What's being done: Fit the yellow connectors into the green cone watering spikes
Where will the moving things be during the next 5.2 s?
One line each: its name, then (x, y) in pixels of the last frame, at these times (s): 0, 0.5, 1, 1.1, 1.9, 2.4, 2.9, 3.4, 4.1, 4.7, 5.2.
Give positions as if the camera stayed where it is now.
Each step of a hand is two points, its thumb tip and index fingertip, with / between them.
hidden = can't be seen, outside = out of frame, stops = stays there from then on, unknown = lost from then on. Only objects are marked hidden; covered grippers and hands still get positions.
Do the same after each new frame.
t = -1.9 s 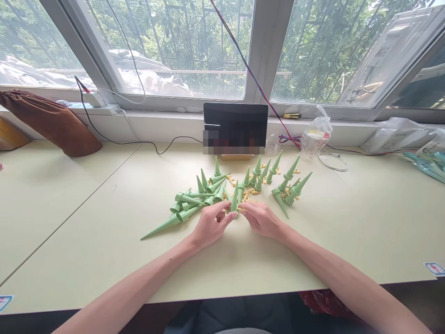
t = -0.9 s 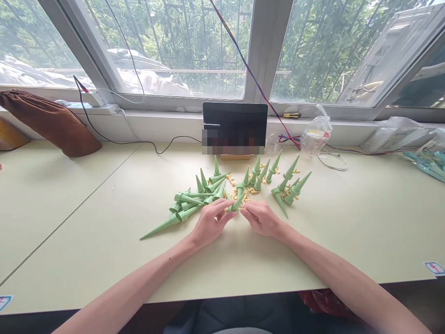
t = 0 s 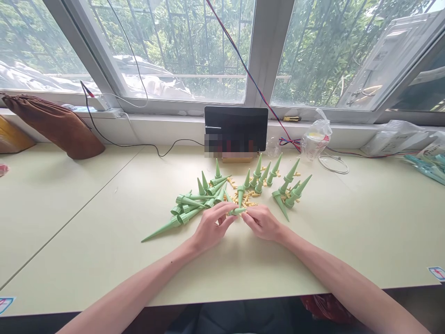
green cone watering spike: (238, 212) (237, 208) (241, 206) (241, 207) (247, 219) (240, 212) (236, 211) (239, 207) (238, 212) (241, 202) (241, 207)
left hand: (236, 216)/(242, 209) (236, 215)/(236, 216) (236, 215)/(239, 211) (236, 215)/(240, 211) (236, 221)/(245, 213) (236, 217)/(242, 217) (239, 213)/(232, 229) (240, 216)/(242, 218) (238, 215)/(244, 211) (237, 215)/(238, 202) (237, 210)/(242, 209)
right hand: (243, 214)/(255, 224) (241, 219)/(251, 228) (241, 219)/(251, 229) (241, 220)/(251, 229) (243, 211)/(250, 227) (244, 209)/(253, 226) (243, 215)/(253, 225) (246, 209)/(252, 221) (246, 206)/(252, 225) (245, 206)/(250, 226) (243, 211)/(251, 226)

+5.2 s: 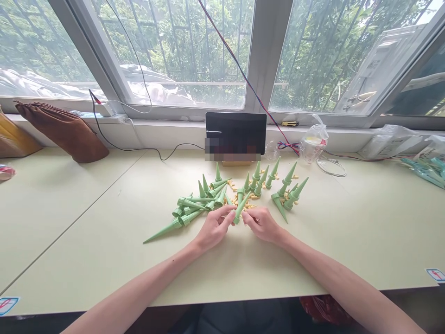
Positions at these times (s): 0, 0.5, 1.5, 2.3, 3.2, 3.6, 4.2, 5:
left hand: (237, 212)/(241, 211) (233, 209)/(240, 217) (244, 231)/(240, 218) (242, 228)/(238, 220) (241, 228)/(241, 225) (240, 229)/(237, 227) (240, 229)/(242, 220) (242, 226)/(244, 218)
right hand: (243, 213)/(250, 228) (243, 214)/(250, 230) (241, 216)/(255, 227) (238, 218)/(250, 229) (239, 217)/(238, 214) (239, 217)/(237, 214) (238, 219)/(242, 216) (241, 216)/(248, 214)

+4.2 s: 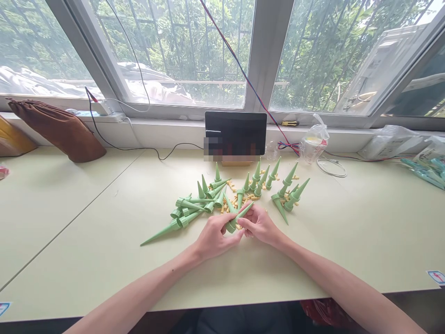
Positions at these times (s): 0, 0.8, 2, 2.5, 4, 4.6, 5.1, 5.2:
left hand: (240, 231)/(241, 221) (242, 227)/(243, 219) (243, 229)/(242, 219) (243, 230)/(243, 221) (242, 232)/(238, 231) (243, 230)/(243, 227) (245, 231)/(250, 231) (246, 231)/(251, 234)
right hand: (238, 220)/(242, 217) (240, 218)/(248, 215) (241, 218)/(244, 216) (241, 221)/(249, 217) (241, 221)/(240, 218) (241, 222)/(243, 218) (241, 223)/(251, 221) (241, 224)/(252, 221)

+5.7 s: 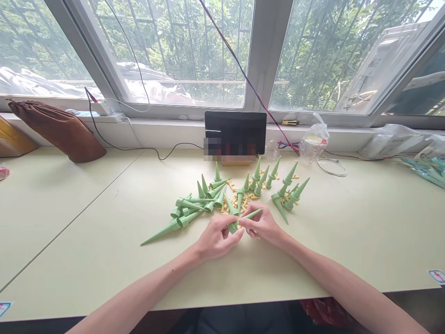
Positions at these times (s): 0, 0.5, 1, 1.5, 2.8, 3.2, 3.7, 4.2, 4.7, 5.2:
green cone watering spike: (245, 219) (242, 218) (240, 217) (239, 216) (237, 206) stops
small yellow connector: (240, 227) (239, 227) (239, 226) (239, 225) (241, 213) (242, 212) (242, 212) hidden hidden hidden
left hand: (243, 231)/(246, 232) (240, 232)/(237, 232) (240, 231)/(237, 230) (240, 230)/(239, 226) (238, 219)/(235, 211) (237, 219)/(236, 210) (235, 218)/(235, 202) (235, 220)/(236, 206) stops
right hand: (240, 222)/(248, 220) (239, 221)/(243, 220) (240, 220)/(241, 217) (239, 217)/(239, 214) (241, 212)/(243, 219) (240, 213)/(245, 222) (241, 212)/(247, 223) (241, 214)/(248, 225) stops

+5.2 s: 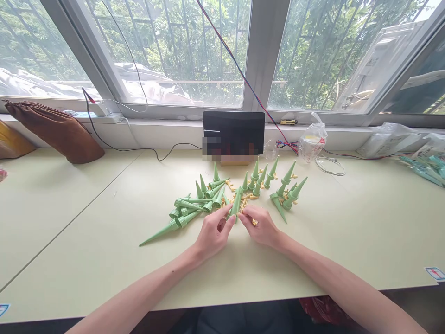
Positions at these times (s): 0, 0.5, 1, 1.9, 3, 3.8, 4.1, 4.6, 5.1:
right hand: (240, 215)/(249, 225) (243, 211)/(250, 223) (242, 208)/(245, 224) (242, 208)/(247, 225) (245, 215)/(254, 226) (243, 207)/(246, 223) (244, 213)/(248, 223) (243, 207)/(249, 224) (244, 211)/(253, 225)

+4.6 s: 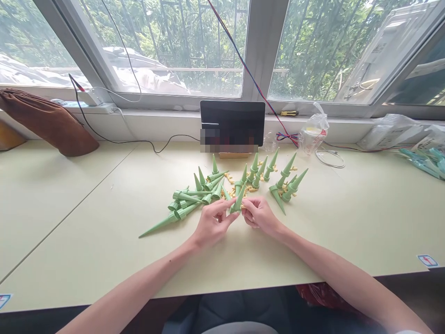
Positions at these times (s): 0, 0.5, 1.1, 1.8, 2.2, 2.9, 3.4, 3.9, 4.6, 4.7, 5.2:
small yellow connector: (243, 207) hidden hidden hidden hidden hidden (246, 210) (240, 214) stops
left hand: (237, 213)/(239, 199) (239, 210)/(240, 201) (238, 209)/(239, 199) (236, 211)/(243, 199) (239, 212)/(239, 200) (240, 208)/(239, 198) (241, 208)/(241, 198) (236, 201)/(241, 203) stops
right hand: (241, 200)/(247, 216) (243, 203)/(252, 216) (243, 202)/(251, 215) (242, 206)/(250, 213) (241, 198)/(248, 213) (244, 201)/(254, 212) (240, 208)/(250, 214) (236, 211)/(244, 220) (237, 215)/(244, 224) stops

